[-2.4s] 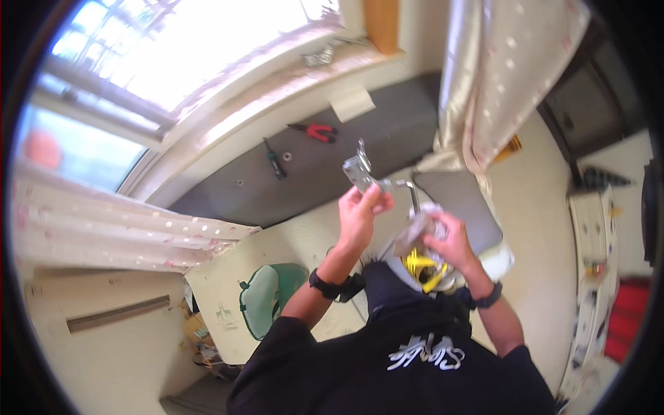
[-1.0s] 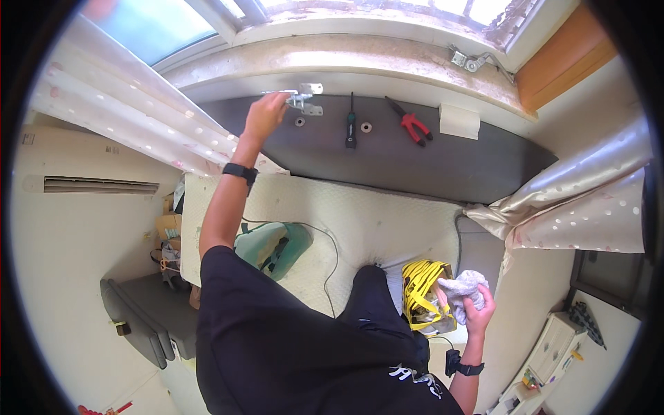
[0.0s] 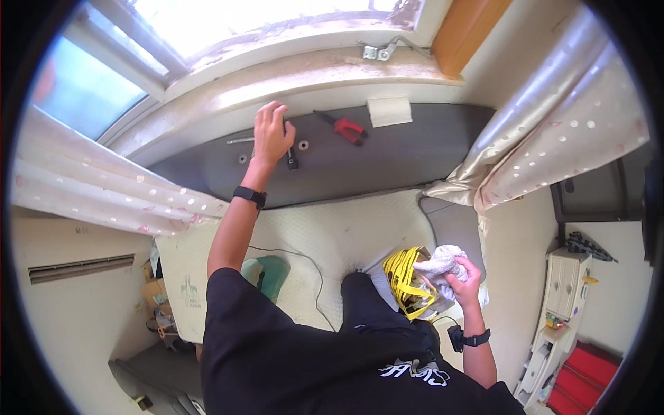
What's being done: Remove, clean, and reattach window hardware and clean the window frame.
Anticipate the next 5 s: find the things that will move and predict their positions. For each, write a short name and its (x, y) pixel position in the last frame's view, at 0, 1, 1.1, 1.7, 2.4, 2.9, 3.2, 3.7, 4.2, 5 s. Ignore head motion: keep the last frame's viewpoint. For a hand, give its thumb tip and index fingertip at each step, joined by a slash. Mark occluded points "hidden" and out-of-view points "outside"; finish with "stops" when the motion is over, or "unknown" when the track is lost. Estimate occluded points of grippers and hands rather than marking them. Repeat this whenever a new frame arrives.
silver metal hinge with bent rod: (384, 51) (367, 52) (366, 51) (397, 70) (441, 294) (446, 305) (444, 310) (427, 328) (415, 310) (428, 313)
light gray cleaning cloth: (444, 265) (464, 287) (464, 286) (472, 275) (500, 281) (520, 309) (539, 325) (462, 301) (501, 287) (488, 282)
left hand: (288, 120)/(286, 105) (393, 44)/(390, 43) (392, 44)/(390, 44) (394, 80)/(384, 77) (454, 288)/(446, 283) (453, 309)/(445, 305) (450, 315)/(444, 310) (437, 324)/(430, 318) (421, 309)/(412, 308) (437, 308)/(430, 311)
right hand: (446, 274)/(453, 259) (465, 291)/(474, 280) (466, 290)/(475, 280) (475, 283)/(486, 270) (493, 298)/(504, 279) (516, 319)/(528, 305) (532, 336)/(544, 321) (454, 318)/(462, 301) (496, 296)/(509, 282) (480, 293)/(487, 278)

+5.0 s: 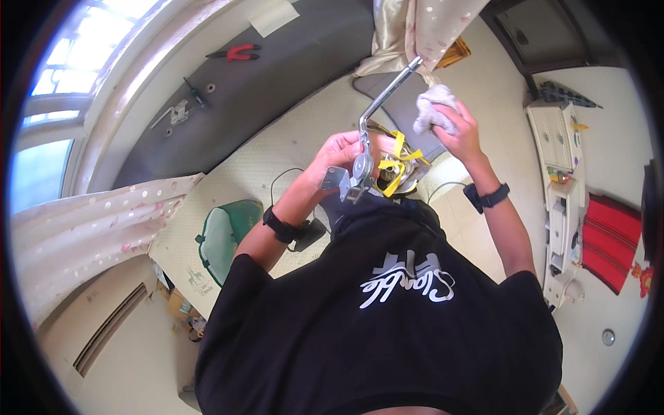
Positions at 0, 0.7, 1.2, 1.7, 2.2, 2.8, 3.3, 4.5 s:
silver metal hinge with bent rod: (362, 158) (353, 101) (370, 100) (354, 130) (357, 117) (362, 138) (361, 129) (375, 146)
light gray cleaning cloth: (435, 109) (398, 142) (399, 123) (387, 126) (432, 110) (400, 109) (418, 127) (410, 121)
left hand: (359, 142)/(362, 154) (367, 111)/(362, 116) (385, 118)/(378, 112) (356, 54)/(360, 71) (301, 66)/(285, 104) (290, 63)/(281, 95) (281, 63)/(274, 97) (307, 81)/(300, 116)
right hand: (434, 125)/(429, 104) (408, 167)/(394, 143) (399, 131)/(394, 103) (396, 148)/(387, 124) (428, 133)/(430, 99) (408, 131)/(406, 97) (440, 106)/(422, 106) (406, 153)/(406, 109)

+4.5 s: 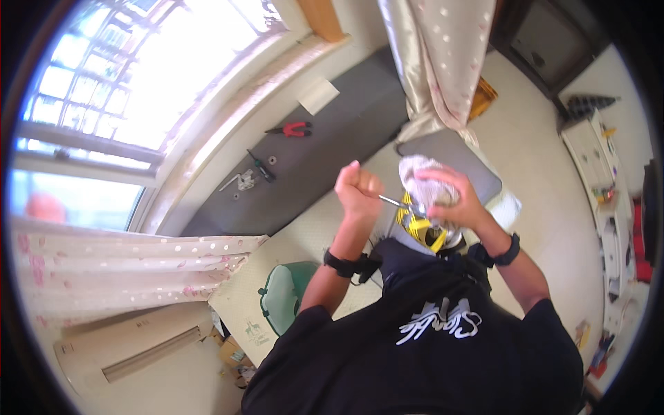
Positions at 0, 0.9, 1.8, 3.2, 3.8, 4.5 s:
silver metal hinge with bent rod: (407, 206) (311, 132) (321, 95) stops
light gray cleaning cloth: (425, 183) (434, 190) (425, 186) (366, 114) (289, 61) (274, 75)
left hand: (348, 160)/(345, 187) (342, 100)/(337, 115) (360, 99)/(354, 99) (367, 120)/(364, 105) (307, 64)/(299, 53) (291, 73)/(282, 64)
right hand: (425, 209)/(422, 174) (436, 198)/(435, 180) (428, 196)/(426, 179) (408, 135)/(407, 115) (440, 163)/(436, 151) (426, 167)/(422, 160)

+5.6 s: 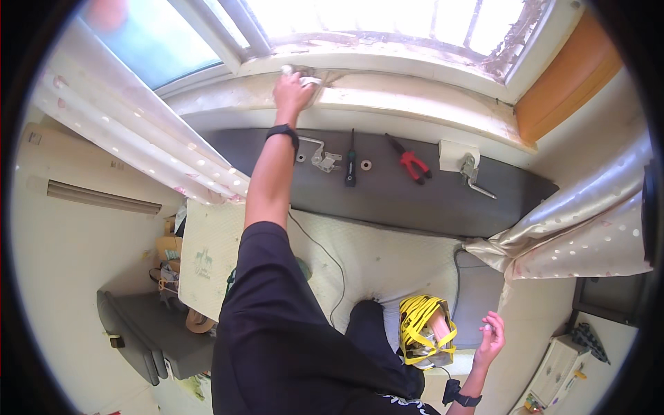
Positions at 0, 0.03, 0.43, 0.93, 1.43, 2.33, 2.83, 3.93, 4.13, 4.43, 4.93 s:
light gray cleaning cloth: (301, 81) (318, 84) (352, 87) (430, 99) (278, 95) (479, 113) (507, 114) (494, 193) (508, 252) (501, 301) (485, 327)
left hand: (317, 84)/(306, 76) (330, 85)/(317, 78) (380, 81)/(376, 75) (457, 118)/(452, 103) (296, 88)/(283, 83) (505, 125)/(499, 115) (521, 129)/(518, 120) (488, 169)/(498, 158) (507, 219)/(521, 223) (518, 280)/(525, 275) (525, 249)/(530, 243)
right hand: (490, 327)/(490, 319) (491, 328)/(491, 321) (477, 326)/(477, 318) (483, 335)/(483, 326) (481, 326)/(481, 318) (485, 348)/(487, 342) (484, 352)/(487, 347) (500, 353)/(502, 346) (501, 343)/(511, 331) (519, 333)/(513, 306) (488, 329)/(490, 316)

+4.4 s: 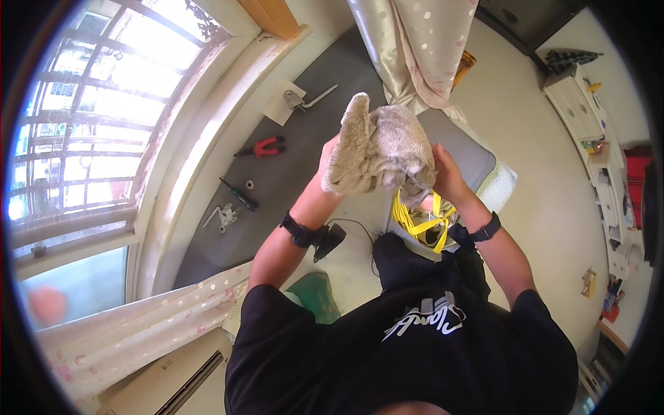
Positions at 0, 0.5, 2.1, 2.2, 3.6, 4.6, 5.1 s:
light gray cleaning cloth: (380, 150) (424, 169) (467, 188) (467, 187) (297, 135) (247, 65) (212, 111)
left hand: (358, 127)/(370, 112) (344, 100)/(344, 91) (253, 64)/(253, 60) (252, 79)/(253, 76) (325, 151)/(306, 131) (268, 74)/(266, 58) (216, 110)/(206, 101)
right hand: (435, 145)/(408, 135) (427, 169)/(421, 157) (468, 189)/(468, 178) (466, 190)/(468, 177) (393, 192)/(396, 152) (420, 188)/(427, 149) (434, 185)/(436, 151)

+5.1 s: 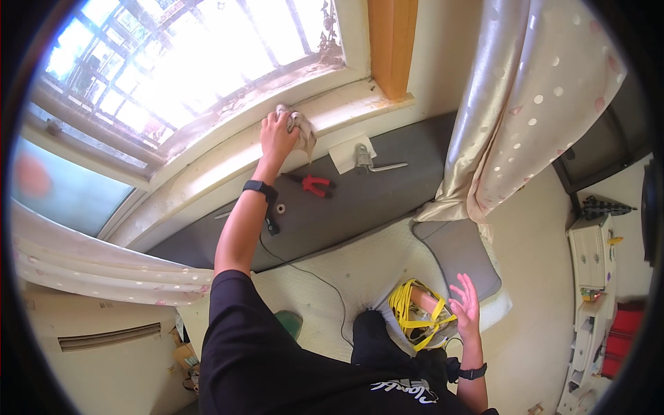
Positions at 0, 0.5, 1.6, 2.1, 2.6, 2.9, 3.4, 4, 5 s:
light gray cleaning cloth: (298, 129) (307, 112) (307, 112) (307, 112) (307, 112) (307, 112) (307, 112) (307, 112) (344, 92)
left hand: (295, 126)/(290, 110) (374, 88)/(369, 80) (367, 81)/(367, 81) (365, 81)/(365, 80) (351, 79)/(350, 77) (344, 83)/(344, 81) (354, 89)/(356, 90) (335, 166)/(335, 165) (371, 90)/(356, 78)
right hand: (454, 302)/(467, 272) (461, 307)/(475, 279) (467, 310)/(479, 286) (466, 309)/(478, 285) (468, 310)/(480, 287) (472, 309)/(482, 287) (472, 313)/(481, 292) (466, 310)/(473, 289) (459, 307)/(467, 285)

